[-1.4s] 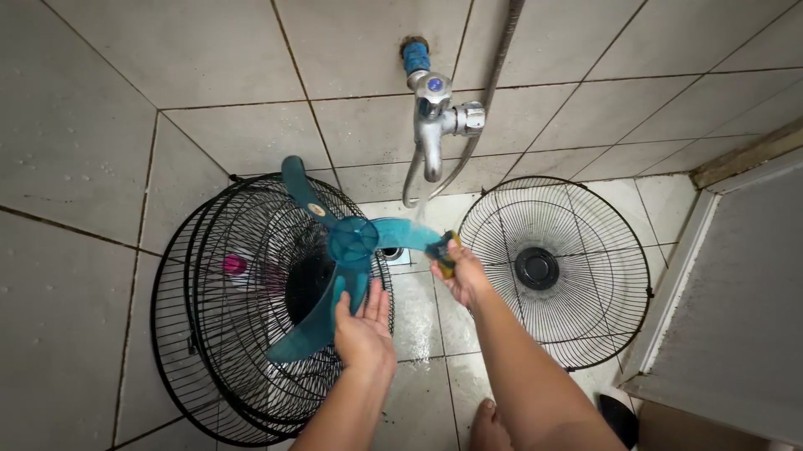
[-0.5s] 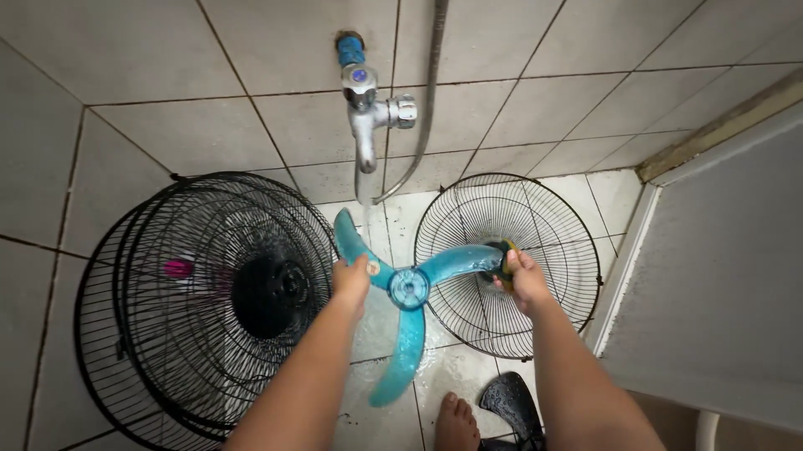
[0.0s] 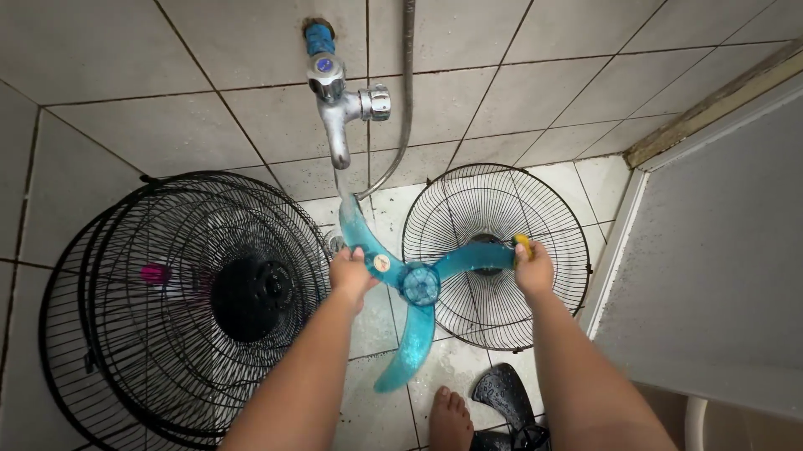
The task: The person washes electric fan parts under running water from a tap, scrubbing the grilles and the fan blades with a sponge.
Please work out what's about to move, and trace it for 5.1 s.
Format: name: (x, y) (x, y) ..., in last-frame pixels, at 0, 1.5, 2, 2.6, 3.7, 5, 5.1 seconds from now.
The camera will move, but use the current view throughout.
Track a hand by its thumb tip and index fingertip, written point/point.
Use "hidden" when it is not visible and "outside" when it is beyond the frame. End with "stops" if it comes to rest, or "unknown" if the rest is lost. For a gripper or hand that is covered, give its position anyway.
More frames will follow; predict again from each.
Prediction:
teal three-blade fan propeller: (419, 284) (408, 303) (379, 300) (384, 318) (377, 307) (402, 295) (407, 291)
yellow and green sponge: (522, 247) (396, 250) (376, 269) (354, 238) (358, 247) (387, 234) (381, 235)
left hand: (360, 250)/(368, 251) (415, 315)/(397, 288) (387, 301)/(374, 289) (390, 325)/(381, 309) (383, 318)/(370, 291) (406, 314)/(382, 274) (415, 311)/(391, 268)
right hand: (518, 245)/(523, 243) (387, 252)/(398, 244) (373, 282)/(374, 270) (354, 248)/(357, 238) (355, 247)/(366, 242) (398, 214)/(387, 219) (402, 193)/(376, 219)

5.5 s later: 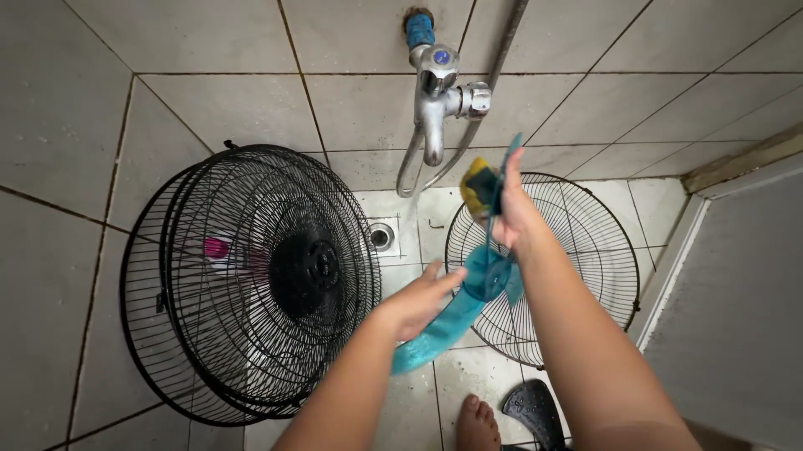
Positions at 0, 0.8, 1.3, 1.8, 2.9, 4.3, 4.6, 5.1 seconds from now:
teal three-blade fan propeller: (486, 273) (454, 271) (412, 236) (391, 223) (396, 234) (406, 261) (401, 257) (399, 247)
yellow and green sponge: (481, 189) (543, 231) (550, 253) (482, 220) (415, 246) (418, 252) (417, 254) (415, 274)
left hand: (463, 271)/(440, 263) (451, 294)/(456, 303) (406, 246)/(415, 258) (382, 225)/(394, 235) (383, 247)/(383, 237) (398, 271)/(400, 263) (398, 270)/(396, 259) (399, 271)/(383, 249)
right hand: (524, 148)/(478, 179) (561, 223)/(545, 223) (573, 243)/(556, 245) (497, 207)/(487, 208) (409, 263)/(400, 248) (420, 253)/(414, 252) (415, 250)/(415, 253) (409, 254)/(399, 256)

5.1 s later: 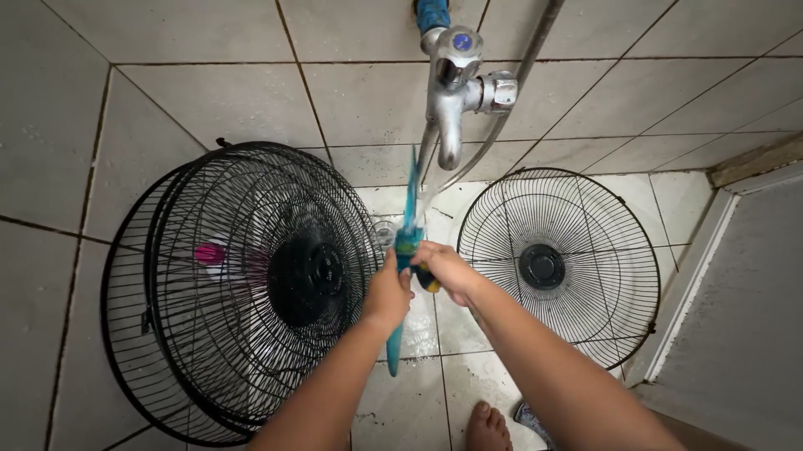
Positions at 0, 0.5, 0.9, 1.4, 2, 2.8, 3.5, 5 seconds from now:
teal three-blade fan propeller: (408, 246) (401, 251) (399, 245) (378, 233) (341, 236) (353, 272) (356, 261) (361, 267)
yellow and green sponge: (425, 274) (460, 236) (441, 242) (420, 230) (385, 248) (445, 224) (385, 243) (402, 207)
left hand: (408, 271)/(391, 247) (386, 264)/(397, 263) (386, 255)/(393, 251) (376, 265)/(358, 232) (344, 264)/(330, 253) (352, 307)/(341, 284) (354, 286)/(349, 262) (342, 288)/(347, 268)
right hand: (418, 253)/(408, 255) (462, 235)/(450, 226) (440, 237)/(440, 225) (431, 214)/(414, 211) (404, 224)/(376, 226) (454, 190)/(434, 213) (387, 239)/(379, 233) (421, 176)/(389, 178)

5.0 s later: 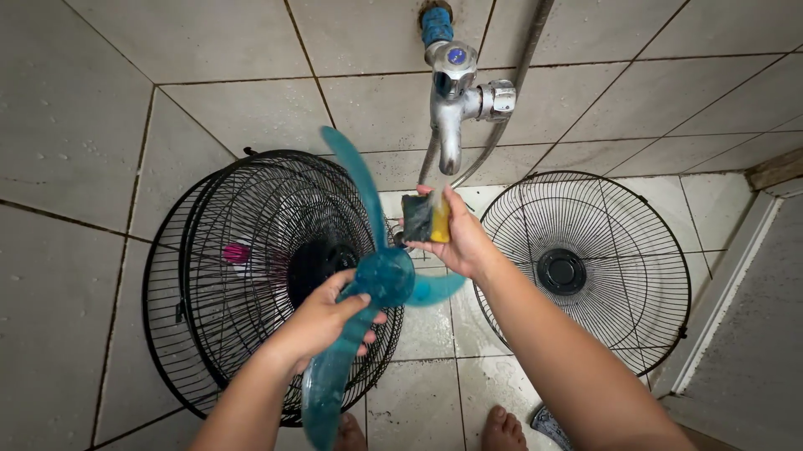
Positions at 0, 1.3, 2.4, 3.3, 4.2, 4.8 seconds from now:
teal three-blade fan propeller: (385, 277) (404, 289) (389, 307) (360, 286) (338, 292) (358, 297)
yellow and green sponge: (427, 218) (452, 254) (459, 251) (407, 271) (473, 228) (422, 274)
left hand: (367, 296)/(372, 277) (402, 286)/(396, 273) (384, 318)/(388, 273) (376, 277)/(372, 266) (352, 283)/(331, 259) (373, 290)/(348, 269)
right hand: (445, 188)/(414, 190) (456, 224)/(434, 238) (464, 251)/(460, 246) (471, 237)/(383, 243) (498, 214)/(467, 200) (428, 250)/(411, 256)

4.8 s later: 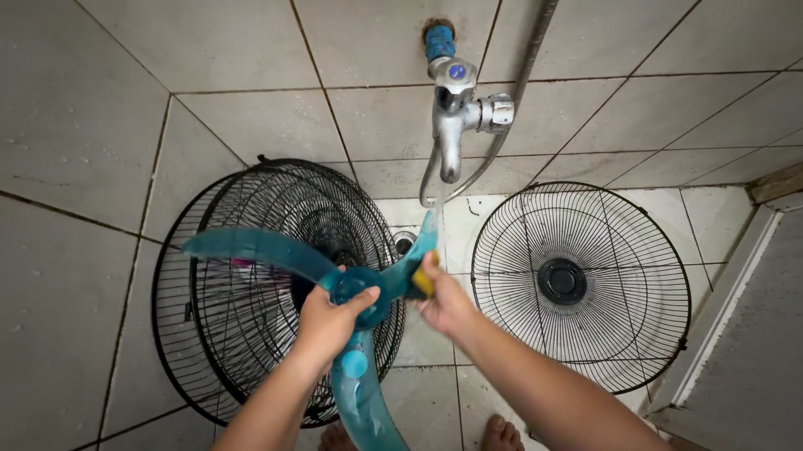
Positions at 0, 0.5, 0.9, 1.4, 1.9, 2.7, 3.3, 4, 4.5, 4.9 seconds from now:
teal three-blade fan propeller: (360, 297) (372, 318) (404, 348) (420, 391) (430, 397) (392, 276) (397, 298) (428, 287) (455, 271) (476, 247)
yellow and green sponge: (423, 277) (480, 249) (421, 268) (417, 261) (446, 204) (417, 250) (430, 249) (495, 319) (491, 308) (442, 287)
black wire fan grille: (567, 282) (567, 282) (567, 282) (567, 282) (567, 282) (567, 282) (567, 282) (574, 281) (567, 278) (512, 283)
left hand: (375, 289)/(351, 270) (391, 331)/(369, 289) (411, 336)/(409, 327) (425, 386)/(428, 365) (435, 384)/(430, 376) (385, 275)/(378, 263) (398, 301)/(376, 280) (425, 288)/(411, 285) (414, 255)/(417, 264) (446, 243)/(433, 243)
right hand: (429, 253)/(413, 259) (489, 224)/(482, 230) (438, 244)/(395, 251) (386, 295)/(390, 265) (408, 231)/(412, 212) (413, 240)/(408, 231) (435, 228)/(424, 227) (493, 337)/(503, 313) (489, 323)/(496, 303) (434, 303)/(443, 277)

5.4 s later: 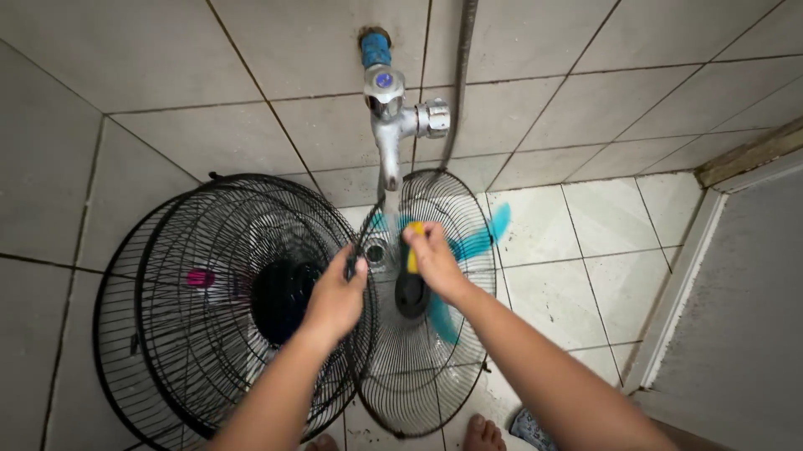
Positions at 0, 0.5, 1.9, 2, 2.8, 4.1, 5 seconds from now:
yellow and green sponge: (413, 246) (378, 248) (393, 253) (377, 255) (367, 265) (373, 288) (394, 245)
black wire fan grille: (417, 297) (409, 290) (403, 285) (402, 286) (400, 276) (421, 255) (417, 255)
left hand: (363, 263)/(347, 246) (354, 269)/(342, 247) (364, 267)/(357, 235) (357, 271)/(350, 245) (354, 258)/(350, 233) (395, 226)/(387, 200) (376, 225)/(374, 205)
right hand: (401, 240)/(410, 238) (371, 260)/(380, 257) (391, 243)/(392, 237) (375, 244)/(372, 239) (358, 289)/(358, 277) (385, 262)/(370, 250) (382, 262)/(386, 251)

